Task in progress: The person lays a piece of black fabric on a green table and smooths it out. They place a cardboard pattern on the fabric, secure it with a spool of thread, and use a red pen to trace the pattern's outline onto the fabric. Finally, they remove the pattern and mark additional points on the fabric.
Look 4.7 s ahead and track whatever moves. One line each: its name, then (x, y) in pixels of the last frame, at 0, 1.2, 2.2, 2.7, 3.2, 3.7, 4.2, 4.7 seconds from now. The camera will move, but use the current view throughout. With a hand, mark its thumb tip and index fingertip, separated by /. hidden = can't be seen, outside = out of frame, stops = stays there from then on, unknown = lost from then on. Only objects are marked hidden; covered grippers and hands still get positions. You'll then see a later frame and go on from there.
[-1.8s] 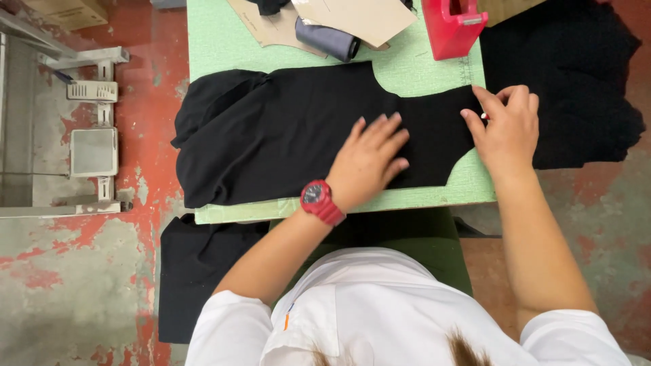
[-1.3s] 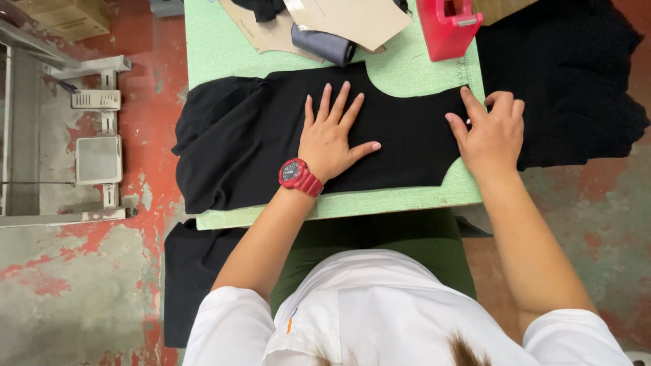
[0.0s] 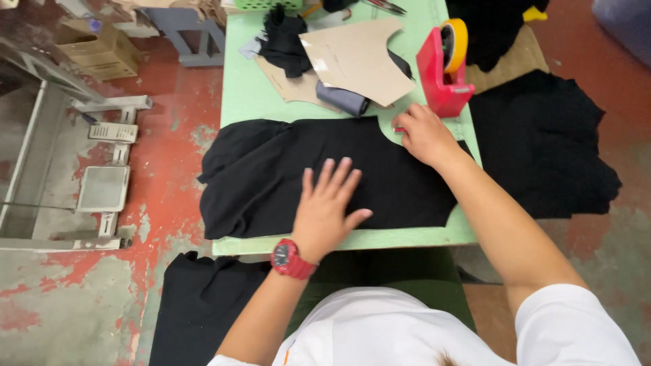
cardboard bodice pattern: (358, 61) (408, 169) (414, 174) stops
left hand: (369, 214)/(358, 172) (371, 200)/(370, 186) (382, 205)/(371, 185) (382, 205)/(371, 185) (372, 203)/(370, 174) (371, 197)/(366, 171) stops
right hand: (406, 134)/(397, 125) (467, 151)/(472, 143) (472, 160)/(471, 150) stops

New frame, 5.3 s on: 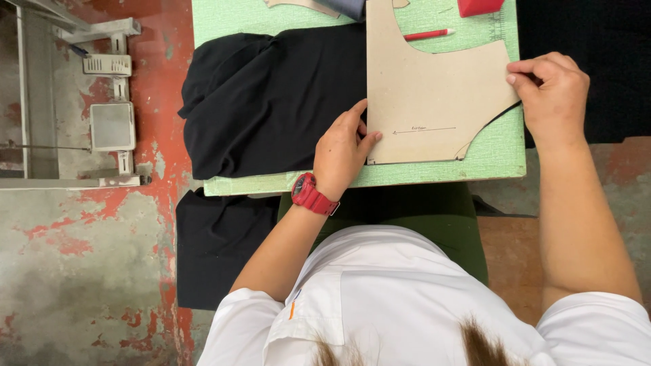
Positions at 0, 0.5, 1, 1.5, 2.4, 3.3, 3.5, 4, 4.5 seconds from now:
left hand: (376, 135)/(366, 102) (377, 135)/(366, 101) (378, 134)/(372, 109) (373, 136)/(404, 122) (384, 139)/(399, 128) (383, 151)/(399, 131) (383, 148)/(400, 130) (381, 149)/(402, 129) (388, 148)/(406, 131)
right hand: (513, 74)/(511, 64) (511, 75)/(512, 67) (515, 78)/(516, 70) (514, 78)/(517, 73) (515, 81)/(515, 77) (515, 80)/(513, 79) (514, 80)/(512, 79) (479, 136)/(501, 104) (459, 153)/(469, 122)

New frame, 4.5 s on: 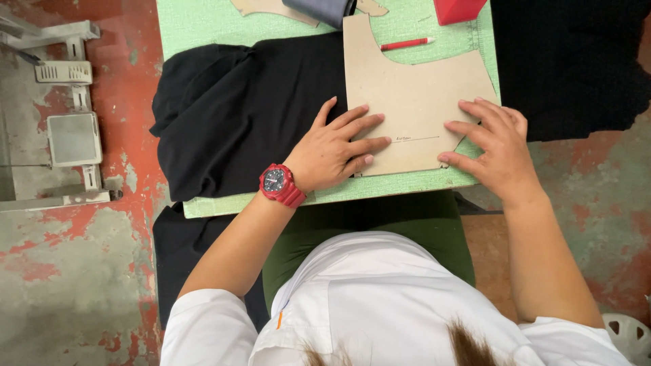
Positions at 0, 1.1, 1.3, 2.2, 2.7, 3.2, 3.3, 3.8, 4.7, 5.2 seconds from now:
gray-blue thread spool: (319, 8) outside (342, 9) (411, 166) (403, 177) (385, 171) (381, 170) (376, 171) (400, 12) outside
left hand: (373, 158)/(389, 140) (375, 140)/(398, 130) (376, 141)/(400, 130) (373, 130)/(394, 125) (377, 135)/(396, 125) (376, 135)/(397, 124) (375, 135)/(396, 124) (375, 135)/(395, 123) (373, 128)/(395, 122) (370, 131)/(394, 124)
right hand: (442, 158)/(450, 128) (308, 18)/outside (354, 47)/outside (414, 184)/(401, 153) (403, 199)/(389, 164) (386, 194)/(371, 154) (381, 193)/(366, 155) (374, 192)/(359, 155) (391, 47)/outside (426, 42)/(427, 34)

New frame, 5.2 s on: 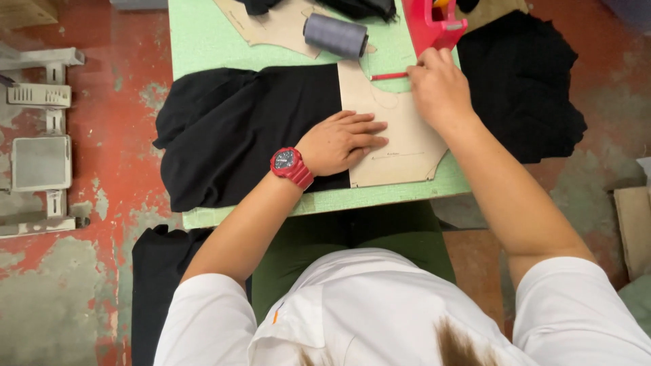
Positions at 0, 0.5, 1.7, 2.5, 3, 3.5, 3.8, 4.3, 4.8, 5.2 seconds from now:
red marking pen: (391, 75) (388, 76) (455, 177) (449, 176) (429, 171) (405, 158) (390, 171) (379, 180) (382, 176) (415, 148)
left hand: (367, 147)/(387, 142) (376, 163)/(388, 143) (389, 174)/(410, 156) (390, 180)/(416, 161) (390, 179)/(419, 152) (366, 165)/(383, 136) (355, 179)/(366, 152) stops
right hand: (410, 76)/(410, 70) (399, 75)/(404, 75) (437, 178)/(440, 179) (431, 179)/(439, 182) (408, 174)/(416, 173) (390, 162)/(396, 159) (374, 176)/(376, 177) (366, 185)/(371, 186) (365, 185)/(370, 185) (397, 144)/(393, 141)

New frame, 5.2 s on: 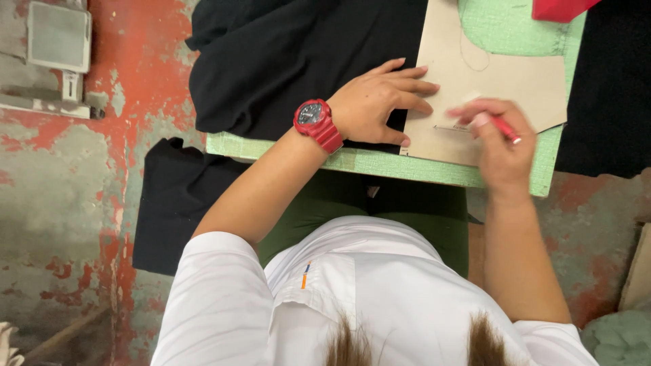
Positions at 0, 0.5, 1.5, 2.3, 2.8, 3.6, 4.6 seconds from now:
black fabric piece: (336, 56) (336, 56) (372, 75) (305, 124) (376, 86) stops
cardboard bodice pattern: (478, 91) (473, 95) outside outside outside hidden hidden
red marking pen: (501, 125) (549, 48) outside outside (610, 91) (565, 143) (474, 116)
left hand: (410, 146)/(429, 115) (316, 36)/outside outside outside outside (340, 82)/(321, 42) (383, 142)/(365, 71)
right hand: (475, 115)/(470, 109) (510, 90)/(523, 52) outside (543, 88)/(562, 86) outside (514, 134)/(548, 113) (485, 99)/(459, 105)

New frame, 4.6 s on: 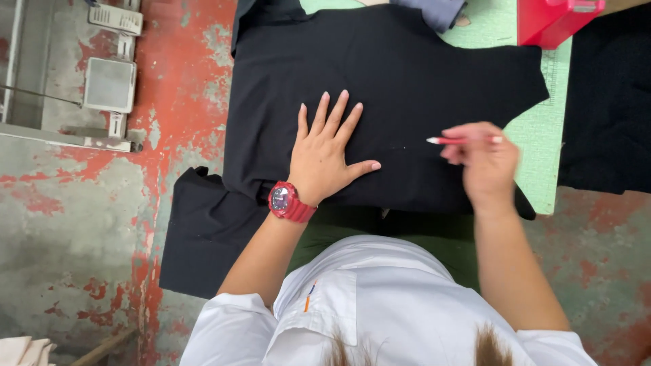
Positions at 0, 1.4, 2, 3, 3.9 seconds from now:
red marking pen: (463, 140) (493, 139) (458, 149) (487, 151) (505, 150)
right hand: (471, 125)/(449, 131) (485, 125)/(493, 133) (442, 140)/(451, 151) (470, 139)/(485, 156) (486, 137)/(499, 154)

